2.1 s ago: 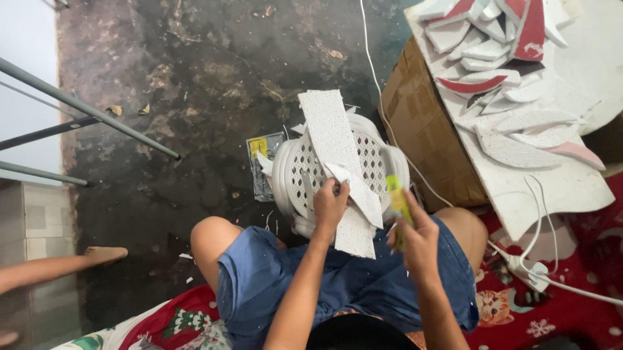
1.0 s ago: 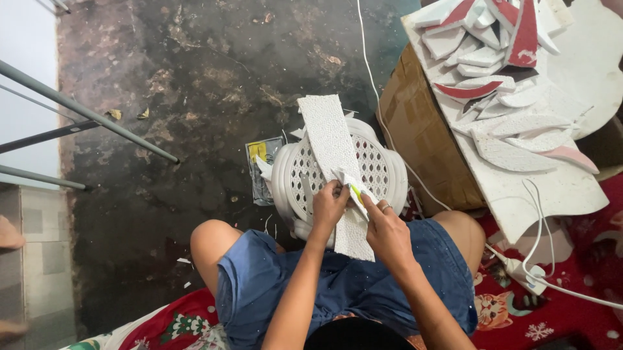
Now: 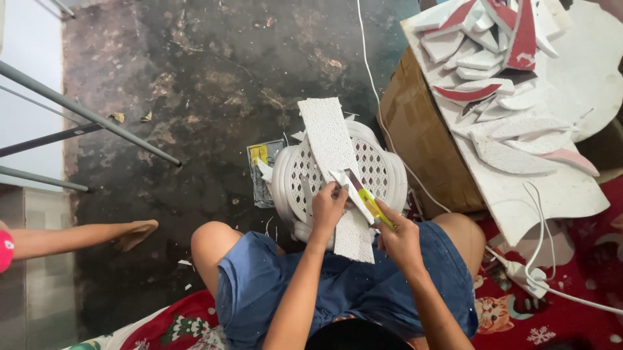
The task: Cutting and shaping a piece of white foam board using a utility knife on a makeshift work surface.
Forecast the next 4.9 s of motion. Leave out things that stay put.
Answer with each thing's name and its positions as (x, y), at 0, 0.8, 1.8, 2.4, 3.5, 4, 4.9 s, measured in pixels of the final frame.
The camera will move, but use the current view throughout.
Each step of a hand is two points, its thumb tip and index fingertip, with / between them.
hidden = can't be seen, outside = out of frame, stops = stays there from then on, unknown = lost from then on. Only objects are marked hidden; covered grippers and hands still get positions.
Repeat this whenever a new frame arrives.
yellow utility knife: (369, 200) (364, 193) (398, 201) (394, 196) (352, 210) (356, 214) (361, 212)
small leaf-shaped white foam piece: (354, 195) (357, 194) (368, 206) (368, 178) (359, 179) stops
left hand: (346, 189)/(345, 191) (351, 190)/(352, 192) (333, 174)/(343, 182) (362, 213)/(357, 195) (343, 211)/(342, 203) stops
right hand: (378, 222)/(375, 203) (376, 211)/(373, 191) (387, 221)/(392, 218) (385, 207)/(382, 206) (363, 235)/(358, 214) (370, 243)/(364, 220) (376, 234)/(368, 213)

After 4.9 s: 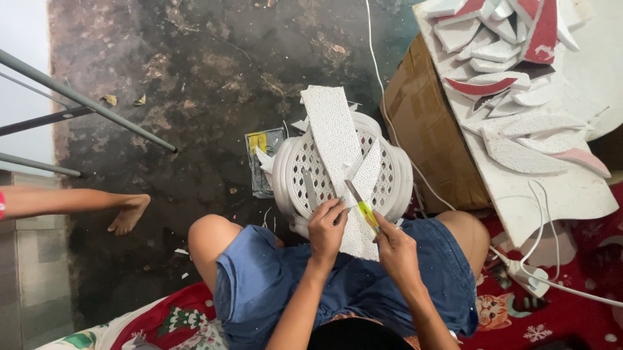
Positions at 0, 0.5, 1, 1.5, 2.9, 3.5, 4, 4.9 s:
yellow utility knife: (366, 211) (375, 225) (383, 213) (384, 213) (365, 200) (374, 209) (377, 200) (387, 213)
left hand: (346, 208)/(345, 200) (346, 208)/(344, 199) (349, 208)/(338, 189) (312, 182)/(308, 175) (357, 207)/(354, 192) stops
right hand: (381, 234)/(374, 212) (394, 248)/(387, 226) (391, 236)/(391, 215) (393, 237)/(392, 214) (374, 219)/(372, 202) (389, 230)/(384, 212) (394, 219)/(389, 205) (405, 228)/(401, 217)

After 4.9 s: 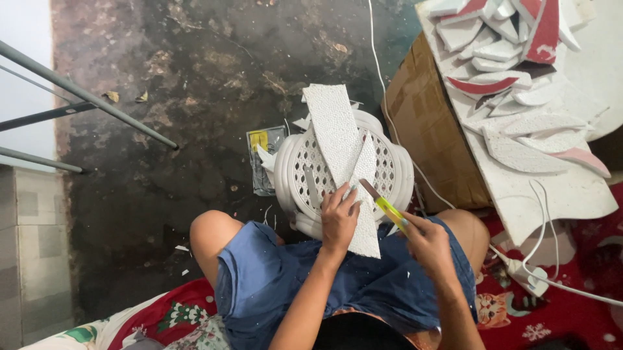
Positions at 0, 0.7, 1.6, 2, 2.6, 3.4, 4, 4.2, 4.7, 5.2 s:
yellow utility knife: (386, 208) (386, 197) (411, 201) (407, 197) (389, 199) (349, 182) (369, 194) (362, 184) (356, 183) (371, 199)
small leaf-shaped white foam piece: (363, 170) (361, 172) (360, 178) (375, 186) (343, 179) (345, 174) stops
long white foam strip: (343, 166) (343, 166) (343, 166) (343, 166) (329, 168) stops
left hand: (359, 200)/(356, 188) (351, 173)/(349, 173) (336, 198)/(334, 171) (365, 215)/(356, 186) (344, 210)/(329, 185) (354, 206)/(335, 180) stops
right hand: (405, 223)/(400, 212) (401, 215)/(398, 205) (421, 218)/(418, 204) (417, 215)/(414, 201) (398, 217)/(397, 201) (361, 207)/(352, 190) (383, 217)/(374, 197) (377, 206)/(369, 185) (371, 202)/(363, 182) (391, 213)/(382, 196)

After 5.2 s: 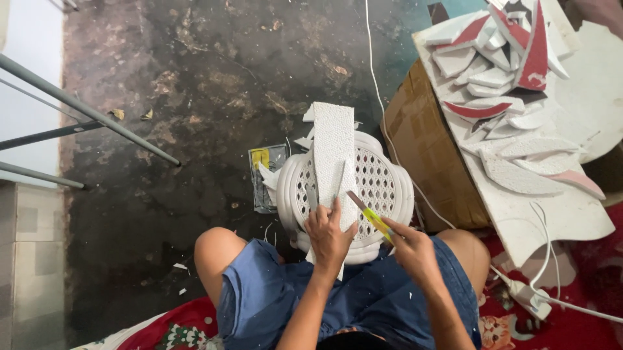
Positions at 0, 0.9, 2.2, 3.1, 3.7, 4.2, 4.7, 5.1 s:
yellow utility knife: (375, 220) (382, 220) (361, 200) (363, 193) (396, 204) (404, 211) (437, 201) (453, 207)
small leaf-shaped white foam piece: (348, 193) (348, 196) (348, 199) (347, 196) (347, 194) (376, 200) (405, 216) (421, 221)
left hand: (356, 225)/(337, 200) (360, 224)/(329, 179) (358, 227)/(338, 195) (356, 227)/(337, 194) (359, 226)/(338, 195) (394, 230)/(363, 200) (406, 220)/(386, 197) (341, 179)/(338, 163)
right hand: (394, 235)/(385, 218) (395, 240)/(390, 219) (375, 222)/(366, 206) (376, 210)/(371, 196) (412, 222)/(407, 207) (402, 230)/(399, 231) (417, 226)/(430, 218) (431, 230)/(442, 221)

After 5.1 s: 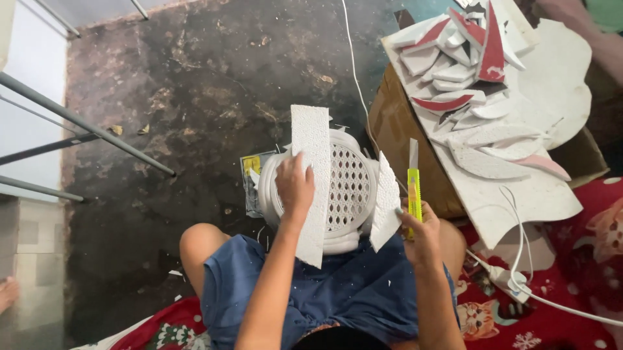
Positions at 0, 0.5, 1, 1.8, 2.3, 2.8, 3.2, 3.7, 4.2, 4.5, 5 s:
yellow utility knife: (414, 189) (406, 192) (368, 187) (340, 196) (320, 190) (320, 188) (318, 184) (319, 184) (322, 187) stops
small leaf-shaped white foam piece: (386, 203) (378, 204) (346, 201) (309, 198) (311, 200) (313, 200) stops
left hand: (310, 169)/(308, 154) (338, 204)/(342, 191) (314, 214)/(315, 197) (307, 207)/(297, 188) (302, 192)/(295, 177) (305, 186)/(300, 174) stops
right hand: (395, 211)/(406, 203) (388, 214)/(399, 206) (355, 206)/(363, 199) (346, 212)/(347, 199) (326, 209)/(321, 188) (330, 207)/(325, 188) (331, 205)/(322, 185) (333, 204)/(322, 184) (338, 209)/(326, 187) (339, 209)/(327, 189) (340, 212)/(329, 192)

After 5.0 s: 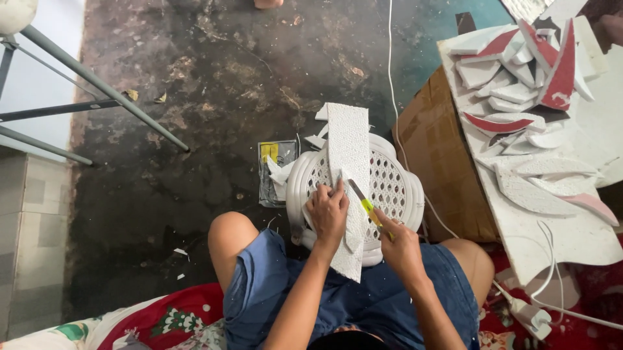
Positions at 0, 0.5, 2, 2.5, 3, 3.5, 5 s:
yellow utility knife: (368, 206) (371, 218) (374, 212) (369, 207) (373, 216) (370, 222) (373, 233)
small leaf-shaped white foam piece: (353, 211) (354, 212) (355, 198) (349, 188) (349, 188) (348, 188) (345, 185)
right hand: (381, 231)/(372, 208) (383, 242)/(376, 217) (387, 239)/(380, 215) (378, 232)/(373, 208) (381, 238)/(376, 212) (381, 246)/(376, 221) (385, 259)/(380, 235)

